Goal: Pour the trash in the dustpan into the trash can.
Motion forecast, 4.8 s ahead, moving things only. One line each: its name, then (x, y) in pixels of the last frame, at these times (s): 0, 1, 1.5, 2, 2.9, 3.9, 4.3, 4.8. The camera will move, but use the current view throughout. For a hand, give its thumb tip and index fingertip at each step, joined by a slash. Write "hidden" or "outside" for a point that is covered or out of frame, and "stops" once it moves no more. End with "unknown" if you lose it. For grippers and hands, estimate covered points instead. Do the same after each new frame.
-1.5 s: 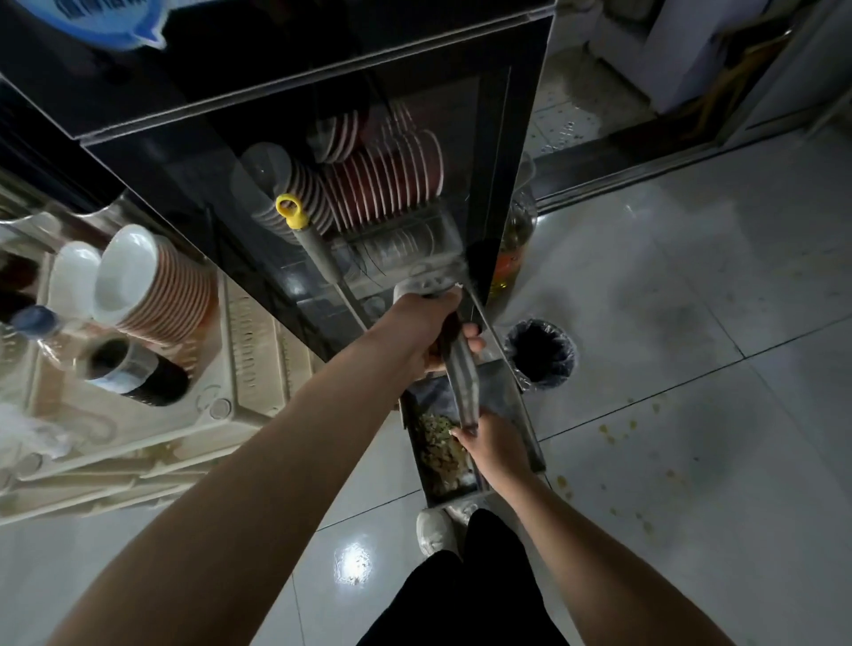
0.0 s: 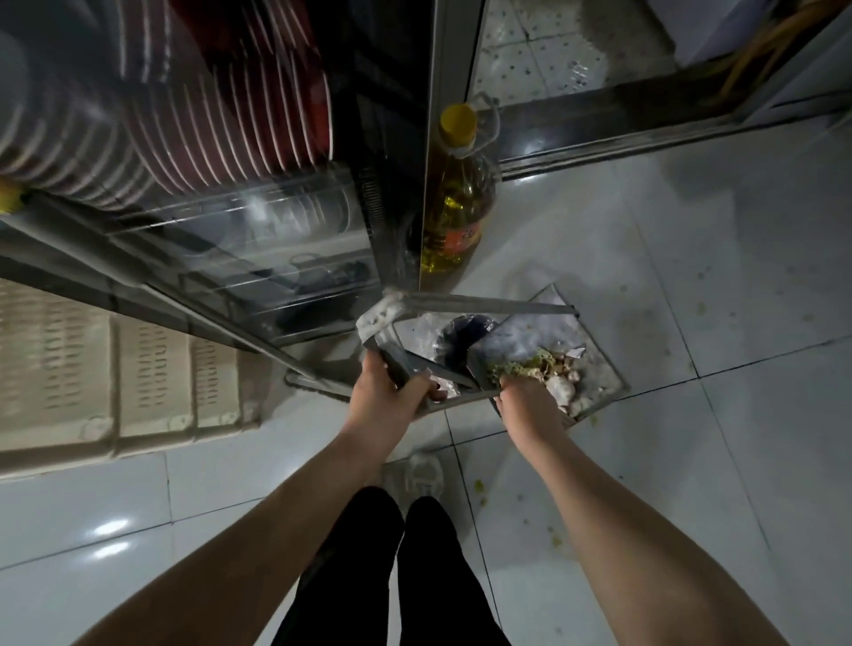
long-handled metal dustpan: (549, 357) (508, 347) (506, 342) (506, 338) (496, 333) (473, 326) (465, 321) (467, 321)
left hand: (434, 369)/(406, 364) (375, 368)/(371, 368) (369, 365)/(371, 360) (356, 363)/(356, 359) (333, 354)/(340, 358) (308, 376)/(319, 378) (300, 376)/(305, 377) (295, 371)/(302, 371)
right hand: (510, 391)/(506, 389) (480, 375)/(472, 371) (477, 376)/(468, 371) (470, 369)/(465, 365) (456, 366)/(450, 365) (428, 364)/(423, 356) (422, 382)/(412, 374) (424, 372)/(415, 366)

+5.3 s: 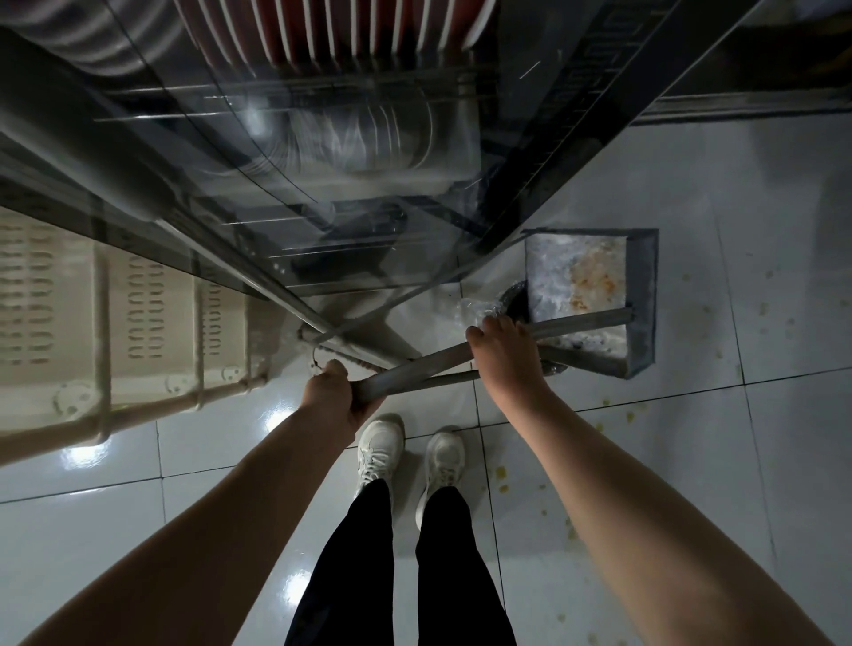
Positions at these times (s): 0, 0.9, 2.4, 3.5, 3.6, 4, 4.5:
long-handled metal dustpan: (586, 300) (610, 342) outside outside outside (116, 621) (137, 588)
left hand: (345, 368)/(349, 373) (354, 344)/(368, 356) outside outside outside (89, 593)/(104, 605) (108, 566)/(123, 573)
right hand: (485, 336)/(478, 338) (525, 385)/(514, 373) outside/(449, 619) outside outside (124, 634)/(133, 639) (138, 603)/(140, 630)

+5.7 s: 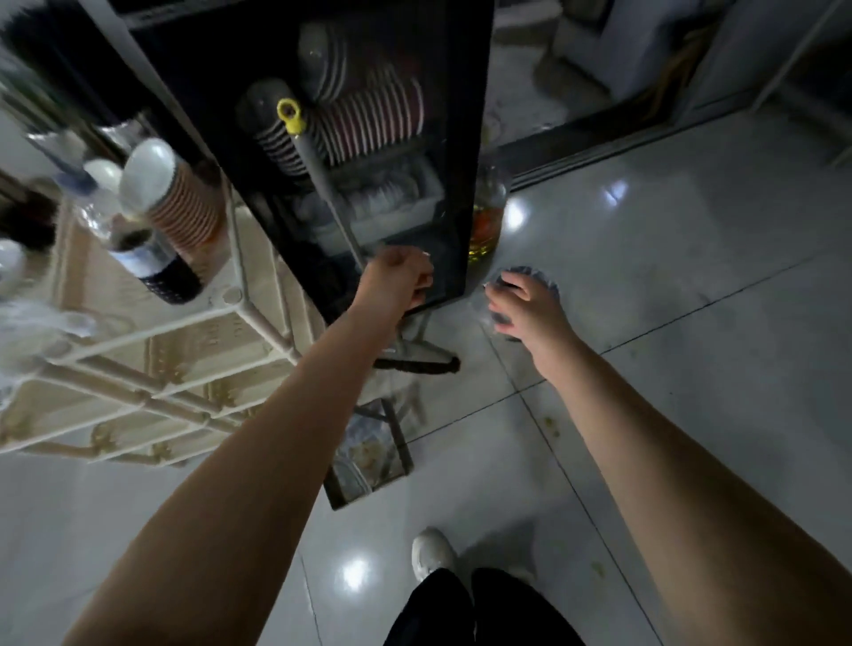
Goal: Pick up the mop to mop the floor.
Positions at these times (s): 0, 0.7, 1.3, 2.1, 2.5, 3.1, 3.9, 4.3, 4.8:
left hand: (425, 260)/(431, 259) outside unknown

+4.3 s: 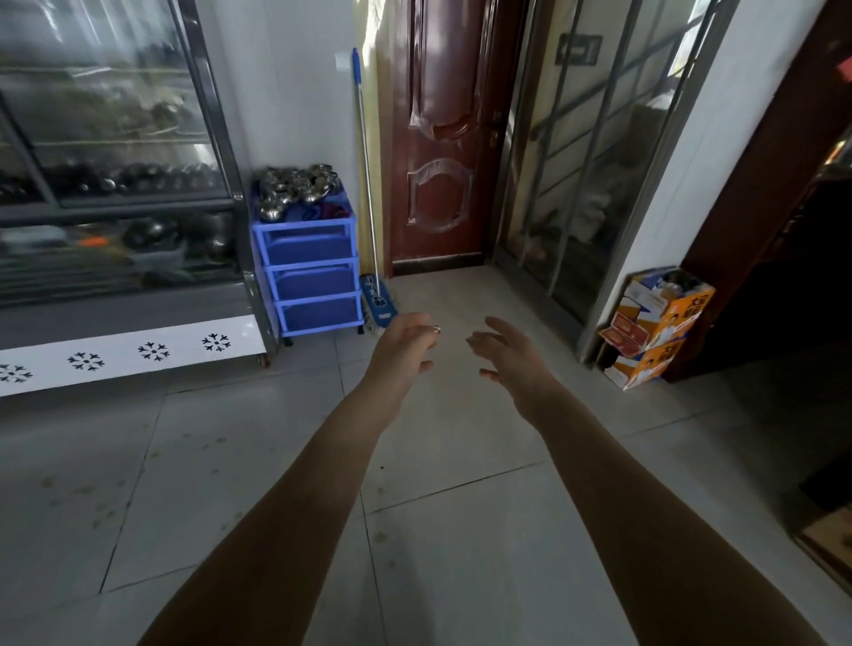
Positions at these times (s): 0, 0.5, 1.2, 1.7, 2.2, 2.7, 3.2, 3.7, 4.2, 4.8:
blue flat mop with metal handle: (379, 301) (379, 301) (379, 301) (379, 301) (379, 301) (379, 301) (379, 301) (387, 159) (389, 162) (397, 158)
left hand: (436, 327)/(436, 318) (471, 237)/(474, 238) (442, 180)/(442, 178) (429, 154)/(428, 151) (411, 141)/(410, 136) (378, 134)/(377, 133) (365, 143)/(363, 145) (365, 150)/(359, 157) (361, 153)/(361, 156) (357, 150)/(356, 154)
right hand: (470, 336)/(482, 318) (503, 249)/(505, 242) (459, 186)/(463, 186) (447, 159)/(450, 160) (424, 143)/(423, 145) (389, 138)/(389, 141) (368, 134)/(372, 138) (357, 132)/(357, 131) (355, 132)/(358, 132) (355, 124)/(362, 126)

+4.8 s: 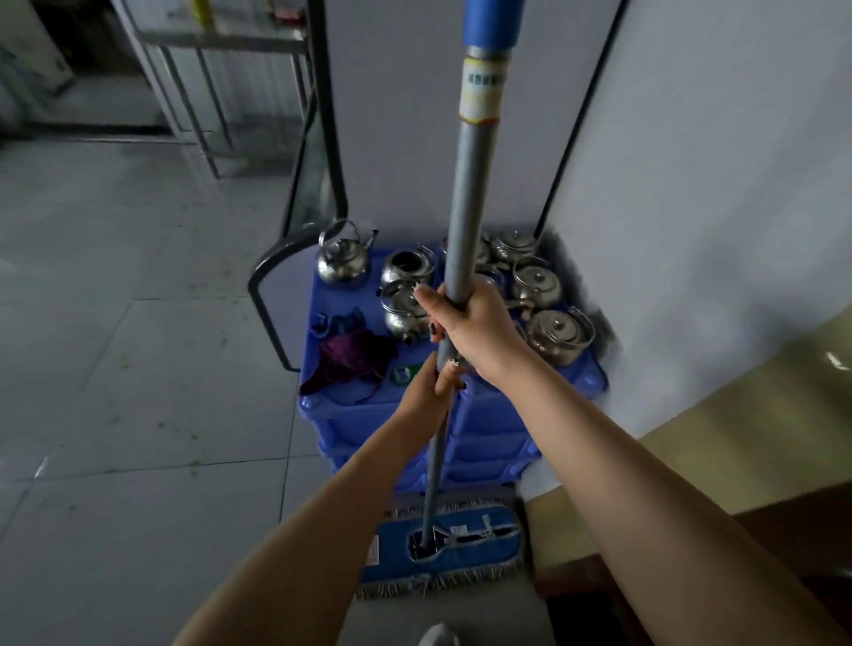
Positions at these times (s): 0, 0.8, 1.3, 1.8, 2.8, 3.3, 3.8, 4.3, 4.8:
blue flat mop with metal handle: (429, 543) (72, 634) outside outside outside outside outside outside outside
left hand: (454, 359)/(463, 362) (114, 320)/(147, 340) outside outside outside outside outside outside outside
right hand: (414, 286)/(436, 318) outside outside outside outside outside outside outside outside

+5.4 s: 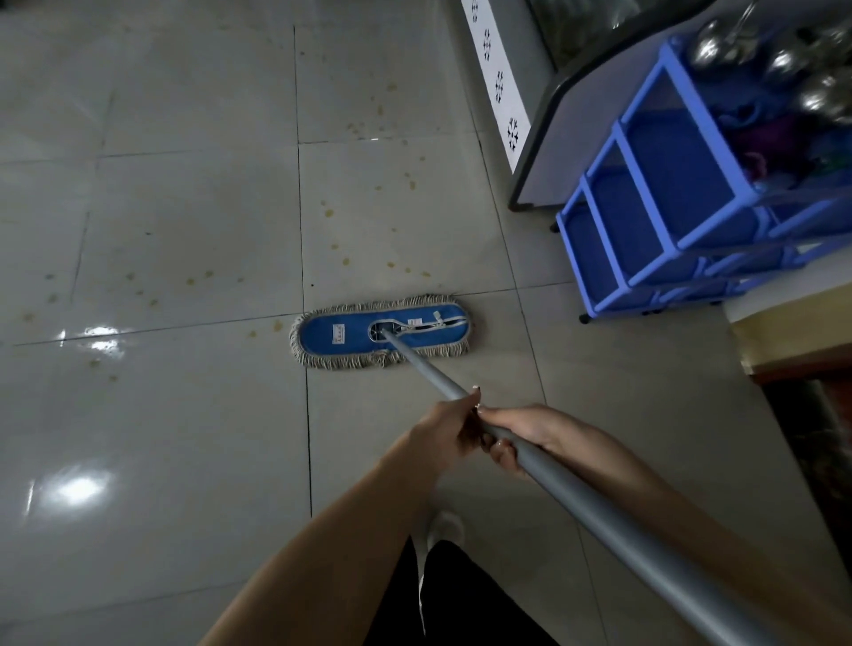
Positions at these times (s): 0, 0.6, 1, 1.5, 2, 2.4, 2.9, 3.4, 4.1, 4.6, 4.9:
blue flat mop with metal handle: (383, 332) (412, 354) (404, 331) (385, 287) (353, 197) (335, 157) (334, 116) (356, 56) (352, 10) outside outside
left hand: (479, 394)/(483, 413) (483, 411)/(492, 428) (478, 390)/(487, 403) (458, 348)/(459, 359) (409, 261)/(409, 268) (394, 223)/(391, 225) (395, 177)/(392, 175) (410, 115)/(410, 110) (406, 68)/(406, 64) (380, 24)/(379, 20) (383, 21)/(382, 19)
right hand: (470, 413)/(481, 440) (481, 433)/(497, 462) (474, 404)/(489, 436) (453, 354)/(464, 380) (401, 256)/(401, 269) (383, 212)/(381, 225) (385, 162)/(386, 174) (407, 95)/(411, 102) (403, 46)/(406, 51) outside/(373, 4) (373, 1)/(375, 5)

